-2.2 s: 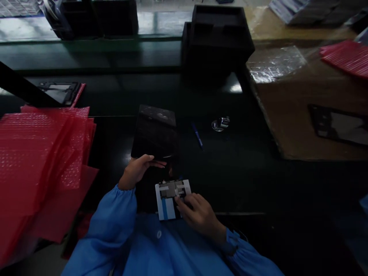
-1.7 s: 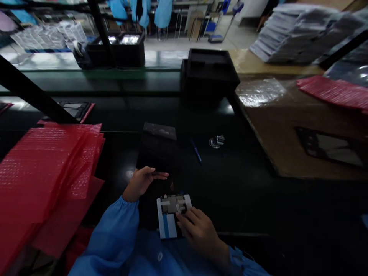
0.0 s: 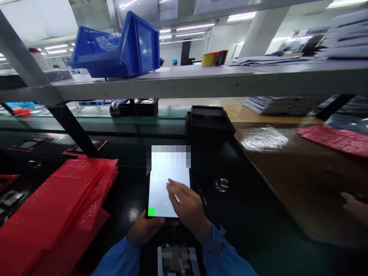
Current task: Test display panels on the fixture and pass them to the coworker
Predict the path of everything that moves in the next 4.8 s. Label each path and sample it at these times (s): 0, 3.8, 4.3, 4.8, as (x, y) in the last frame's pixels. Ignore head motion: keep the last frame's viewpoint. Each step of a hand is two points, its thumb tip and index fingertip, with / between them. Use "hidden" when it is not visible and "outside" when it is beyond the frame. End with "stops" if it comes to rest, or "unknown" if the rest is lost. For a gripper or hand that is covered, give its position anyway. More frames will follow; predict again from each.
right hand: (173, 188)/(163, 184) (153, 221)/(151, 222) (159, 217)/(158, 223) (198, 192)/(190, 193)

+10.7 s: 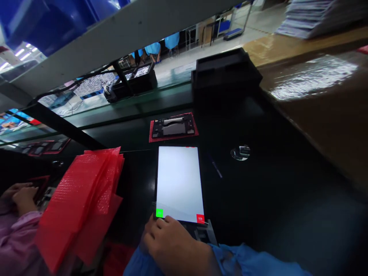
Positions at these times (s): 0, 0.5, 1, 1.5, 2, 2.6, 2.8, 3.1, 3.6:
right hand: (152, 238)/(148, 235) (153, 237)/(151, 233) (171, 196)/(169, 190) (162, 187)/(165, 164) (186, 209)/(180, 210) (200, 250)/(193, 241) (200, 253)/(192, 245) (198, 254)/(191, 246) (197, 253)/(192, 246)

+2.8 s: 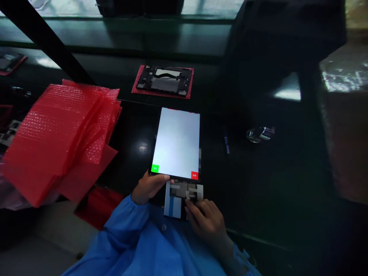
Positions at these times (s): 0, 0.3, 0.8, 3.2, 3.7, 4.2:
right hand: (189, 206)/(184, 200) (188, 207)/(184, 201) (187, 206)/(183, 200) (185, 154)/(185, 154) (182, 155)/(183, 154) (199, 137)/(195, 140)

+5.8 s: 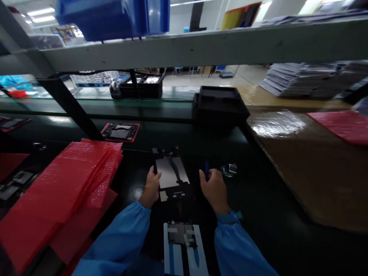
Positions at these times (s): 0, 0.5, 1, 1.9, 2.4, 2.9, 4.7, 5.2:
display panel: (172, 175) (169, 189) (171, 194) (187, 193) (199, 185) (156, 133) hidden (112, 128)
red bubble wrap bag: (60, 192) (60, 192) (87, 191) (161, 190) (166, 183) (150, 137) hidden (114, 136)
left hand: (165, 170)/(161, 164) (98, 168)/(97, 155) unknown
right hand: (201, 170)/(204, 174) (189, 175)/(190, 172) (188, 175)/(189, 172) (194, 175)/(191, 171) (203, 171)/(198, 169) (218, 167)/(214, 167) unknown

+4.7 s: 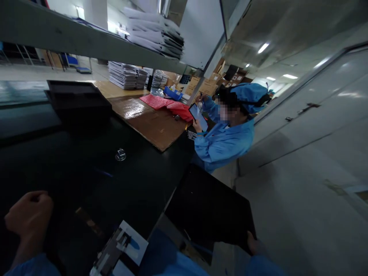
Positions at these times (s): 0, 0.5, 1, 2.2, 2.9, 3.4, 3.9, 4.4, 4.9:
black tray: hidden hidden (159, 136) (78, 93) stops
display panel: hidden (192, 191) hidden hidden hidden (199, 185) (171, 170) (3, 218) (51, 212)
orange flex cable: (89, 222) (89, 222) (89, 222) (89, 222) (89, 222) (89, 222) (89, 222) (89, 222) (92, 230)
left hand: (44, 195)/(46, 197) (42, 196)/(47, 194) (41, 205)/(52, 199) (34, 200)/(45, 196) unknown

